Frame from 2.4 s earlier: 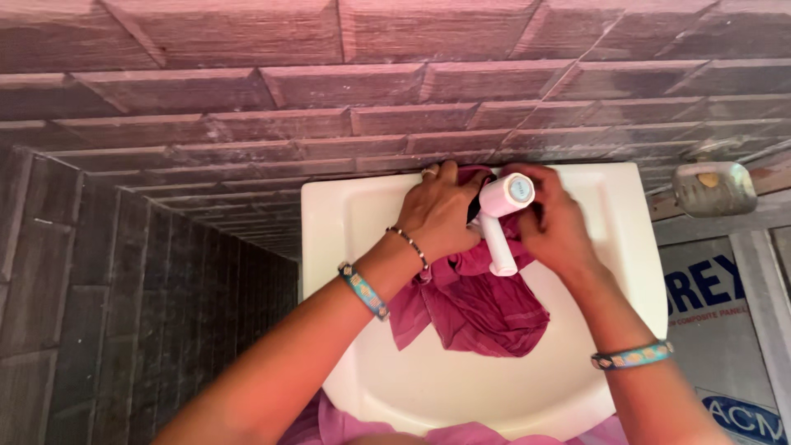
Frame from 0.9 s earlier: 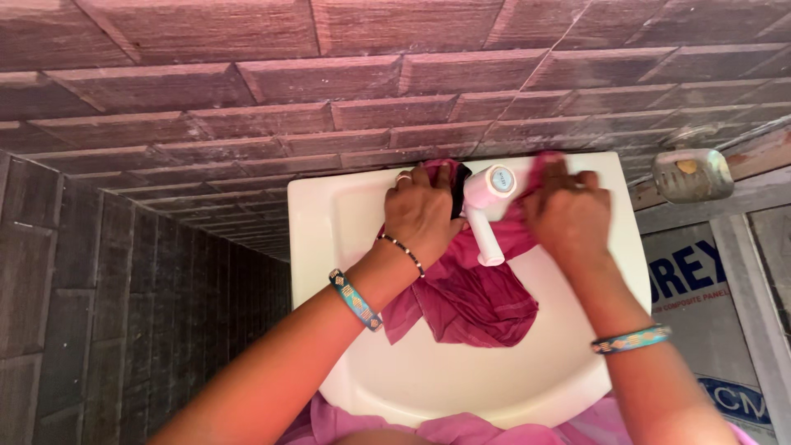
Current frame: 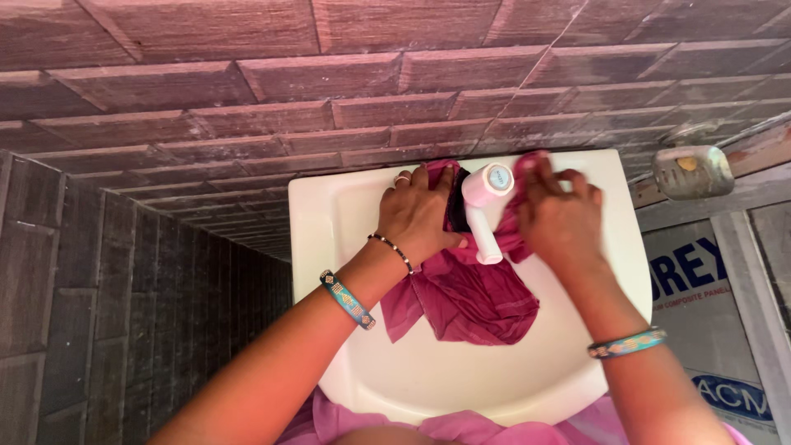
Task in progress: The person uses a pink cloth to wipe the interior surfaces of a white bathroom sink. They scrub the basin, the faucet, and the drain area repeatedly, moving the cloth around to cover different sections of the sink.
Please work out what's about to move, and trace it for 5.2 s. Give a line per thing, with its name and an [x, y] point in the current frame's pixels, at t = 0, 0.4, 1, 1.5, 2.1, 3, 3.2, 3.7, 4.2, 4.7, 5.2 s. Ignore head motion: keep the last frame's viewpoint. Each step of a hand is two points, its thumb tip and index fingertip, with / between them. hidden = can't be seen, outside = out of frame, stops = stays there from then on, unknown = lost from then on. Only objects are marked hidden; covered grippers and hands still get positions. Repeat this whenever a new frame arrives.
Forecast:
pink cloth: [467, 284] [466, 285] [469, 285] [466, 286] [474, 291] [472, 298] [550, 273] [515, 266] [524, 258] [510, 267] [506, 263]
left hand: [459, 247]/[446, 167] [456, 249]/[451, 169] [455, 247]/[451, 168] [455, 246]/[448, 173] [457, 253]/[435, 178] [440, 280]/[442, 268] [524, 309]/[514, 295] [443, 210]/[444, 184] [420, 194]/[425, 159] [405, 194]/[427, 176] [405, 197]/[426, 176]
right hand: [533, 204]/[533, 172] [531, 213]/[541, 186] [535, 210]/[541, 180] [521, 234]/[534, 202] [528, 208]/[516, 190] [523, 257]/[518, 246] [673, 199]/[682, 191] [500, 135]/[471, 155] [444, 205]/[450, 202] [451, 206]/[455, 191] [447, 195]/[451, 189]

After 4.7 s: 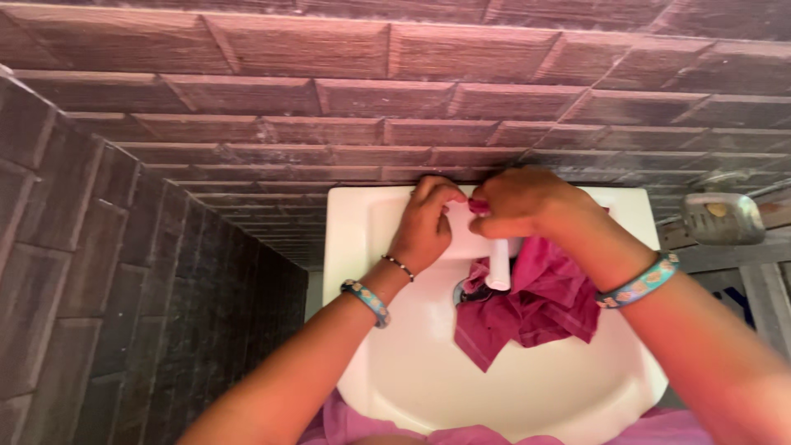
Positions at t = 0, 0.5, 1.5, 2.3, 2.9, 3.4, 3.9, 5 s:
pink cloth: [534, 290] [530, 287] [534, 285] [529, 290] [532, 294] [535, 271] [522, 286] [539, 282]
left hand: [437, 215]/[459, 199] [436, 217]/[459, 199] [447, 222]/[467, 197] [474, 246]/[502, 192] [472, 236]/[502, 194] [474, 234]/[510, 185] [476, 233]/[514, 188] [475, 232]/[512, 192]
right hand: [481, 229]/[484, 215] [478, 218]/[480, 213] [531, 186]/[523, 212] [554, 228]/[576, 204] [545, 216]/[580, 194] [535, 179]/[563, 156] [549, 179]/[586, 170] [665, 163]/[630, 158]

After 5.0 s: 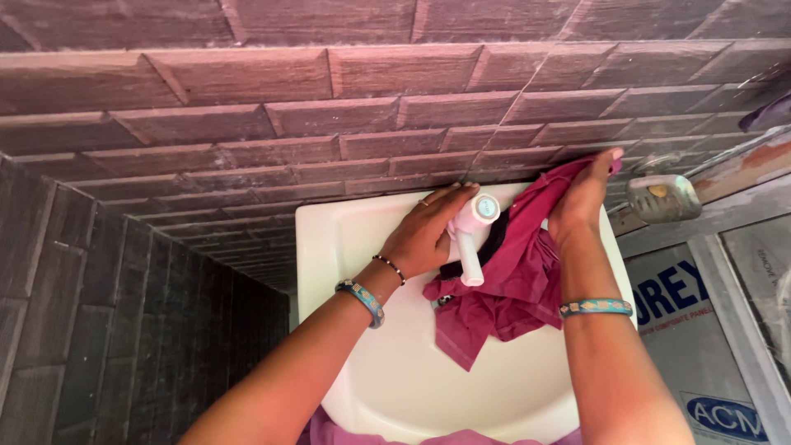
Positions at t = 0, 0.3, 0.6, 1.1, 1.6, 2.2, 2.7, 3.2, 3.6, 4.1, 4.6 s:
pink cloth: [513, 269] [504, 266] [501, 262] [499, 272] [498, 272] [472, 291] [435, 308] [385, 180] [380, 140] [373, 209] [387, 209]
left hand: [444, 226]/[475, 184] [442, 223]/[470, 184] [439, 220]/[464, 191] [439, 218]/[464, 181] [422, 212]/[441, 182] [420, 220]/[438, 197] [423, 282]/[397, 294] [360, 125]/[329, 116] [417, 182]/[417, 164] [380, 227]/[402, 210] [409, 209]/[414, 210]
right hand: [617, 144]/[589, 141] [559, 126]/[493, 143] [527, 157]/[525, 151] [498, 168]/[487, 178] [480, 171]/[475, 185] [487, 262]/[501, 248] [414, 309]/[426, 294] [462, 138]/[486, 80] [418, 192]/[465, 144] [473, 224]/[465, 217] [494, 192]/[489, 193]

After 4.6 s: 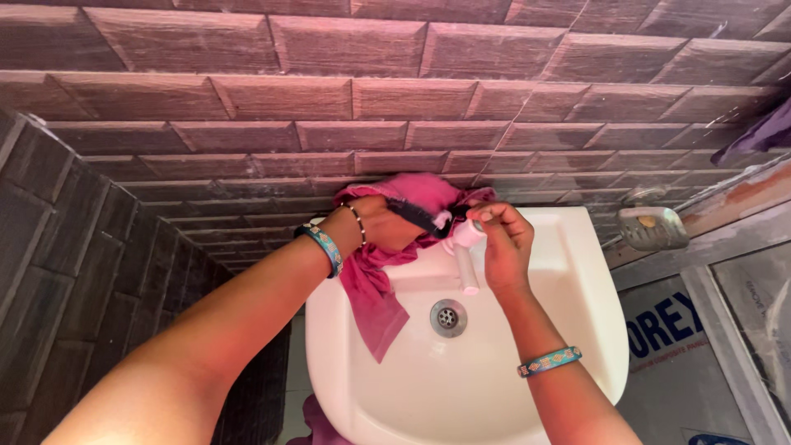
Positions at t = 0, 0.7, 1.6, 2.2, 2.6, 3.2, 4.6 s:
pink cloth: [393, 229] [418, 201] [465, 150] [496, 122] [541, 152] [464, 179] [470, 198]
left hand: [412, 230]/[417, 231] [483, 221]/[507, 220] [460, 163]/[447, 119] [493, 145]/[502, 104] [539, 184]/[575, 157] [465, 199]/[478, 174] [454, 203]/[482, 181]
right hand: [487, 216]/[482, 217] [526, 205]/[516, 198] [568, 125]/[589, 126] [499, 147]/[566, 91] [575, 171]/[613, 159] [500, 188]/[490, 180] [504, 187]/[487, 191]

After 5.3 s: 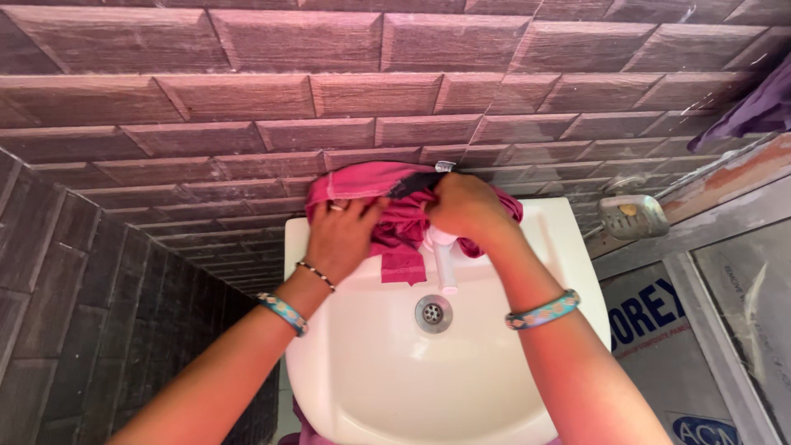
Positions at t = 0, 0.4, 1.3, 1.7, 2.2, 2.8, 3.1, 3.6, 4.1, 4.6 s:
pink cloth: [402, 210] [445, 221] [581, 198] [489, 200] [532, 204] [480, 232] [522, 225] [499, 249] [513, 252] [522, 259]
left hand: [369, 222]/[384, 196] [427, 225]/[447, 208] [457, 195]/[466, 187] [451, 190]/[452, 182] [461, 202]/[460, 199] [460, 203]/[463, 211] [413, 202]/[419, 200] [441, 171]/[454, 193] [474, 222]/[461, 210] [472, 224]/[459, 195]
right hand: [429, 207]/[444, 209] [471, 201]/[469, 205] [637, 163]/[664, 153] [476, 192]/[492, 177] [563, 180]/[583, 171] [478, 238]/[479, 223] [558, 192]/[570, 174] [480, 215]/[465, 198] [541, 214]/[542, 216] [512, 251]/[486, 214]

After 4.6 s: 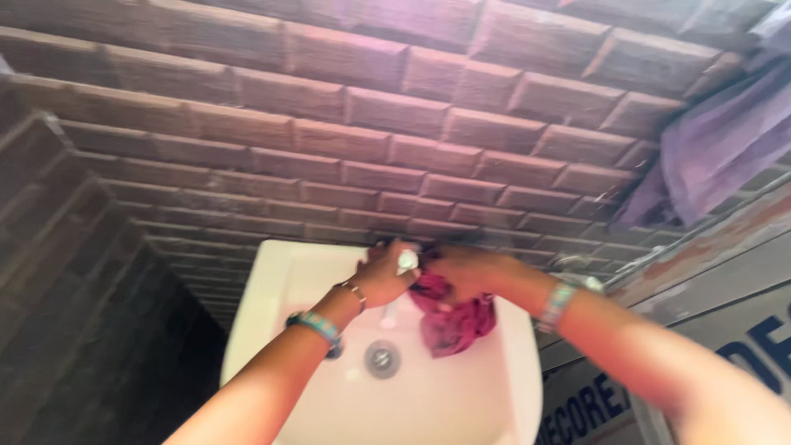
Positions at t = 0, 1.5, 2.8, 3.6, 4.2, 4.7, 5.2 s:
pink cloth: [455, 311] [433, 332] [441, 339] [446, 343] [441, 344] [437, 340] [426, 344]
left hand: [415, 274]/[408, 249] [420, 272]/[407, 256] [418, 280]/[402, 254] [409, 285]/[401, 250] [408, 283]/[400, 249] [410, 286]/[399, 249] [406, 286]/[386, 240]
right hand: [447, 302]/[428, 267] [430, 291]/[427, 259] [451, 294]/[453, 280] [458, 318]/[478, 273] [454, 320]/[480, 288] [437, 281]/[466, 253] [412, 303]/[424, 250]

